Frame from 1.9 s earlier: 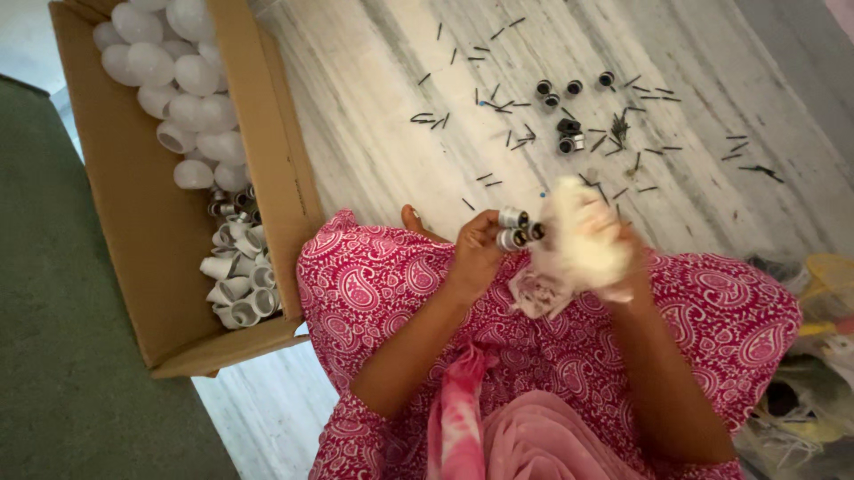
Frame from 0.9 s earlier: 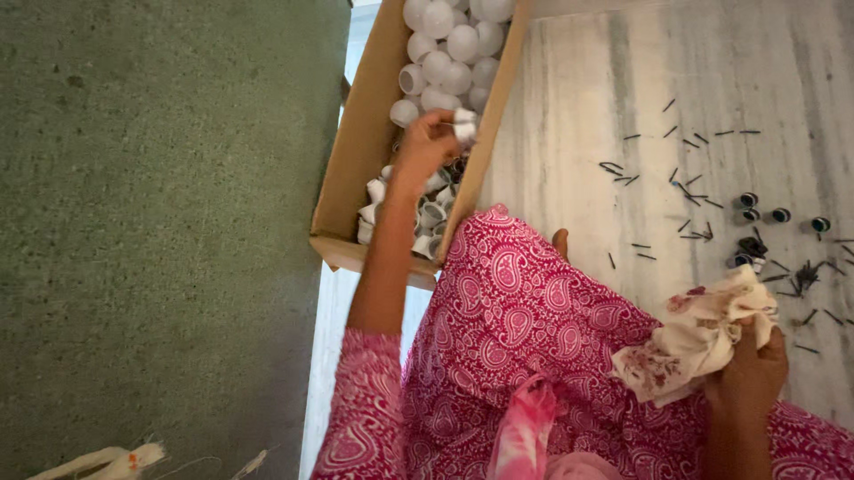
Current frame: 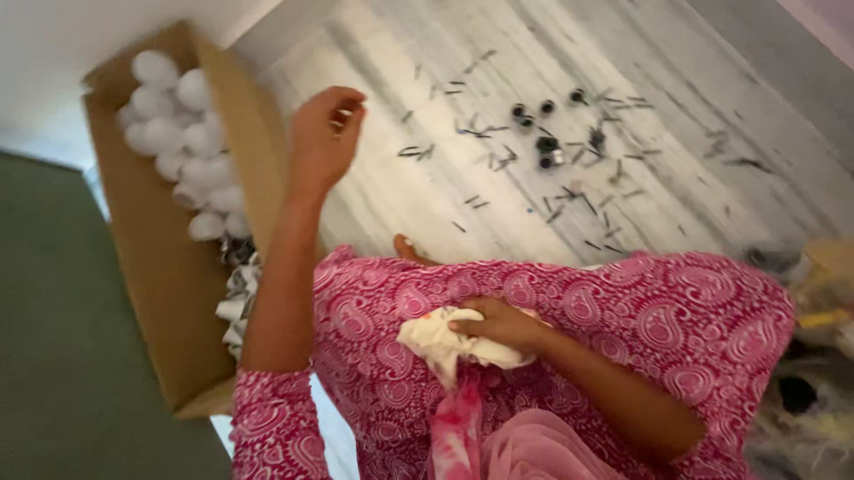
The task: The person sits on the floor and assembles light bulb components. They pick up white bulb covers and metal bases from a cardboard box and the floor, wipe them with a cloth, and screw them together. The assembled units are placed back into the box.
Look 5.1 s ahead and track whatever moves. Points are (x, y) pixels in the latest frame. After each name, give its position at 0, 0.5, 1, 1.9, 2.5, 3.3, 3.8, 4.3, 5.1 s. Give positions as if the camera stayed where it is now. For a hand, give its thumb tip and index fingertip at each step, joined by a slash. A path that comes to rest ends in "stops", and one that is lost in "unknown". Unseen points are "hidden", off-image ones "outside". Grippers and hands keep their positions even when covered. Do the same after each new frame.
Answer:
cream floral cloth: (454, 341) (483, 331) (495, 333) (471, 329) (491, 332) (506, 334) (502, 331) (483, 337) (508, 356)
metal bulb base: (519, 111) (519, 111) (516, 141) (510, 201) (530, 229) stops
metal bulb base: (558, 157) (558, 157) (558, 157) (558, 157) (558, 157) (558, 160) (559, 161) (549, 172) (533, 190)
black plastic piece: (546, 144) (546, 144) (546, 144) (546, 144) (546, 144) (546, 144) (549, 142) (547, 178) (586, 268)
left hand: (356, 115)/(356, 103) (519, 122)/(526, 114) (529, 122)/(529, 125) (510, 189)/(509, 187) (567, 174)/(560, 145) (553, 180)/(563, 169) (557, 169)/(572, 142) (547, 172)/(555, 159) (533, 239)/(539, 224)
right hand: (453, 322)/(450, 322) (457, 314)/(455, 319) (463, 311)/(458, 316) (461, 314)/(465, 311) (465, 310)/(462, 308) (459, 309)/(456, 302) (459, 312)/(457, 303) (464, 335)/(458, 318) (613, 256)/(598, 243)

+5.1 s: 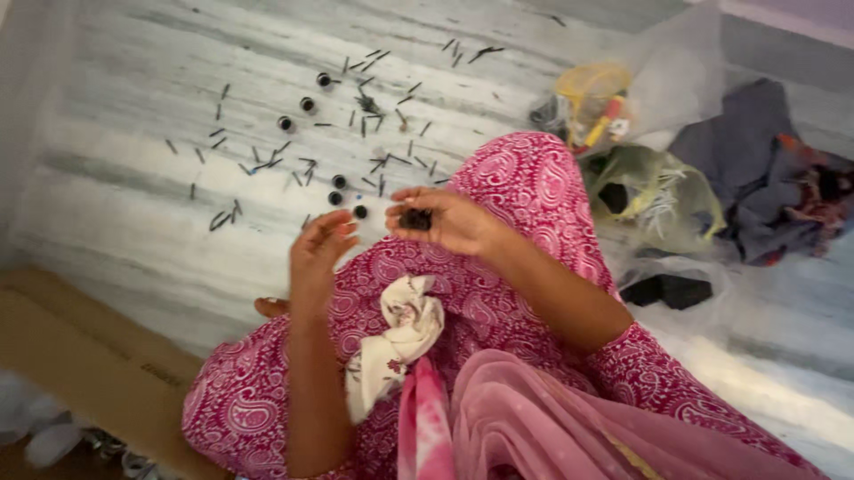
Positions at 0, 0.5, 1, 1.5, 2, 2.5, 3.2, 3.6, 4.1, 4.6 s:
cream floral cloth: (395, 340) (395, 340) (395, 340) (391, 350) (392, 320) (375, 318) (378, 189) (444, 142) (427, 143) (398, 160)
metal bulb base: (335, 199) (335, 199) (335, 199) (335, 199) (332, 203) (329, 206) (357, 235) (323, 221) (332, 221) (339, 221)
metal bulb base: (339, 181) (339, 181) (339, 181) (339, 181) (336, 186) (333, 191) (365, 220) (317, 213) hidden hidden
black plastic piece: (416, 219) (691, 192) hidden hidden hidden hidden hidden hidden hidden hidden
left hand: (344, 231)/(344, 214) (352, 227)/(357, 218) (346, 230)/(345, 216) (307, 226)/(305, 215) (330, 206)/(335, 192) (326, 204)/(329, 194) (350, 237)/(347, 222) (319, 224)/(309, 214) (330, 218)/(330, 225) (357, 208)/(348, 206)
right hand: (416, 198)/(400, 196) (661, 205)/(666, 206) (606, 182)/(608, 175) (403, 378)/(383, 363) (384, 316)/(393, 301) (378, 303)/(365, 292) (366, 185)/(356, 183) (460, 86)/(432, 99) (438, 91)/(413, 111) (391, 123)/(370, 124)

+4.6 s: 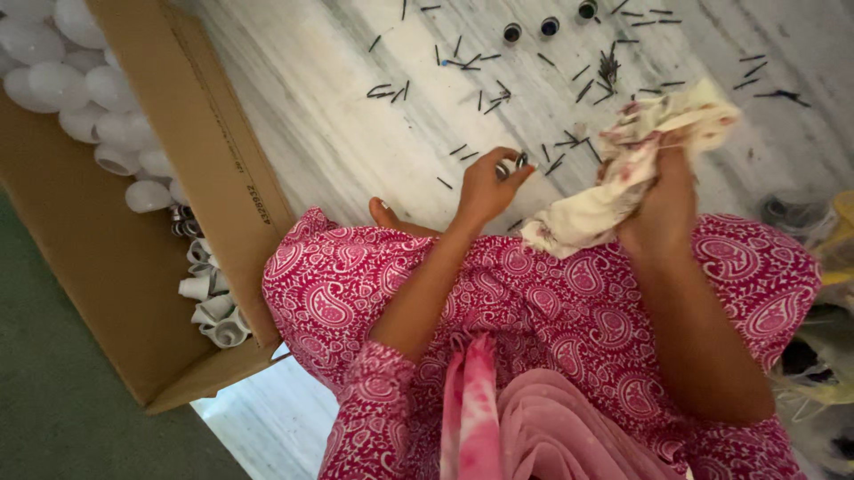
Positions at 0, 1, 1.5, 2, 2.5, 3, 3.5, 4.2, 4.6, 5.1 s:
cream floral cloth: (634, 167) (581, 151) (579, 140) (512, 235) (500, 248) (499, 253) (504, 252) (484, 219) (537, 165) (577, 162)
metal bulb base: (520, 161) (225, 168) (152, 204) hidden hidden hidden hidden hidden hidden hidden
metal bulb base: (502, 171) (251, 167) (148, 199) hidden hidden hidden hidden hidden hidden hidden
metal bulb base: hidden (232, 137) (173, 193) hidden hidden hidden hidden hidden hidden hidden
metal bulb base: (512, 32) (512, 32) (512, 32) (512, 32) (512, 32) (512, 37) (510, 51) (507, 74) (510, 189) (481, 159)
metal bulb base: (587, 9) (587, 9) (587, 9) (587, 9) (587, 9) (587, 9) (587, 9) (534, 67) hidden hidden
left hand: (529, 170)/(518, 160) (166, 172)/(190, 144) (64, 202)/(83, 187) (200, 78)/(189, 67) (519, 50)/outside (528, 43)/(529, 13) (560, 37)/(558, 10) (536, 70)/(533, 62) (529, 189)/(528, 166) (467, 149)/(482, 148)
right hand: (677, 131)/(646, 111) (594, 133)/(583, 135) (586, 127)/(577, 127) (489, 253)/(491, 241) (476, 273)/(483, 253) (481, 269)/(471, 240) (480, 265)/(469, 234) (500, 214)/(496, 208) (547, 173)/(546, 151) (559, 176)/(566, 140)

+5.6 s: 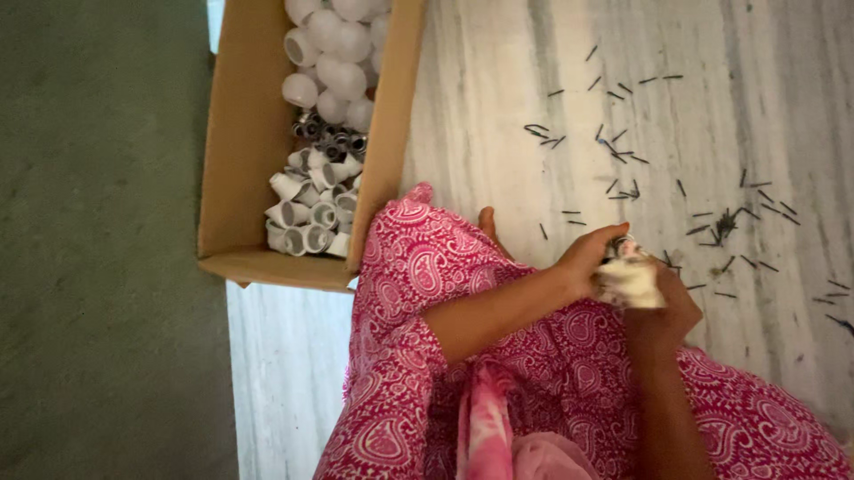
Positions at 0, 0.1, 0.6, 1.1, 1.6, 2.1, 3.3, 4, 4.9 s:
cream floral cloth: (627, 280) (653, 283) (688, 276) (679, 271) (588, 307) (586, 370) stops
metal bulb base: (612, 259) (611, 263) (520, 172) (325, 107) hidden hidden hidden hidden hidden
metal bulb base: hidden hidden (523, 152) (331, 114) hidden hidden hidden hidden hidden
metal bulb base: hidden hidden (541, 139) (337, 119) hidden hidden hidden hidden hidden
bunch of small black sticks: (725, 224) (725, 224) (725, 224) (725, 224) (725, 224) (725, 224) (725, 224) (683, 228) (726, 225)
left hand: (622, 230)/(627, 248) (624, 232)/(628, 249) (518, 120)/(524, 134) (302, 63)/(309, 66) (545, 141)/(550, 126) (598, 261)/(596, 238) (621, 274)/(625, 248) (614, 240)/(613, 216) (612, 242)/(607, 217)
right hand: (635, 268)/(642, 258) (646, 273)/(653, 265) (751, 274)/(725, 248) (745, 266)/(714, 243) (618, 309)/(584, 298) (642, 332)/(636, 301) outside outside (698, 276)/(707, 271)

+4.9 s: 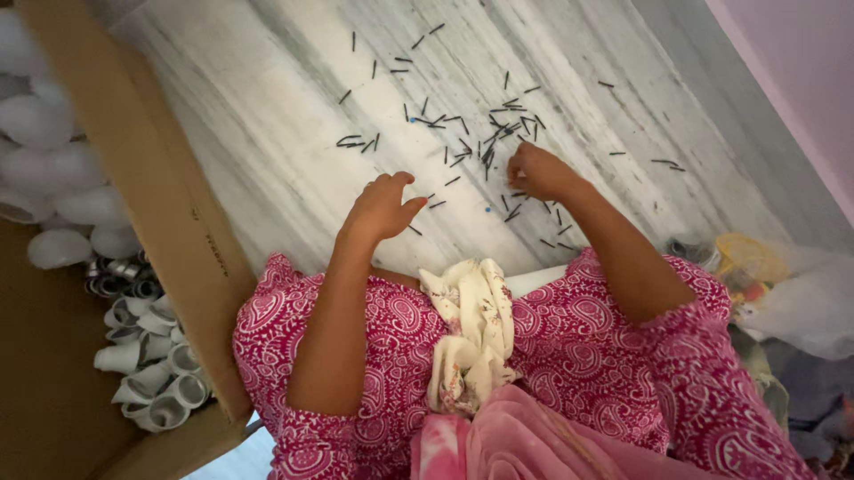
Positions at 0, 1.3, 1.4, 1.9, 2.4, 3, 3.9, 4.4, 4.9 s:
bunch of small black sticks: (496, 136) (511, 131) (510, 127) (503, 129) (485, 142) (475, 138) (490, 158) (471, 148) (471, 148)
left hand: (422, 201)/(408, 179) (426, 211)/(417, 190) (426, 212)/(417, 190) (430, 211)/(420, 192) (435, 205)/(420, 182) (432, 210)/(417, 194) (424, 207)/(407, 187) (428, 205)/(415, 185) (437, 196)/(428, 166)
right hand: (508, 186)/(512, 177) (583, 180)/(605, 153) (553, 178)/(572, 143) (524, 111)/(553, 77) (567, 182)/(575, 163) (614, 202)/(630, 195) (545, 187)/(548, 181) (527, 148)/(529, 144) (521, 137)/(521, 136)

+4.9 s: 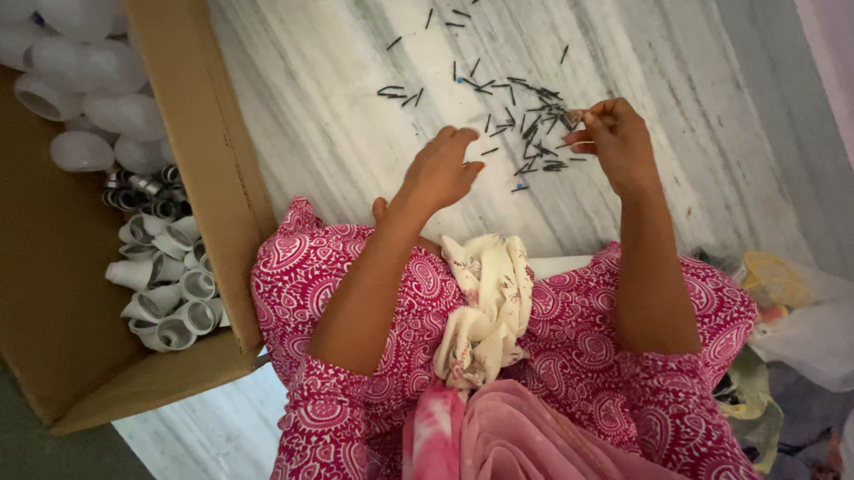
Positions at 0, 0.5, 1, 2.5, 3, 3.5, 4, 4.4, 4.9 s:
bunch of small black sticks: (538, 124) (538, 124) (538, 124) (484, 84) (445, 94) (491, 102) (526, 139) (504, 146) (501, 140)
left hand: (486, 167)/(482, 133) (503, 168)/(503, 157) (418, 85)/(406, 57) (315, 39)/(304, 22) (303, 38)/(290, 21) (318, 32)/(305, 16) (422, 94)/(408, 74) (417, 123)/(399, 83) (487, 156)/(487, 108)
right hand: (586, 120)/(586, 119) (600, 117)/(602, 116) (700, 120)/(718, 99) (468, 135)/(449, 96) (390, 1)/outside (428, 173)/(400, 132) (541, 116)/(556, 77) (518, 125)/(531, 91) (498, 146)/(516, 111)

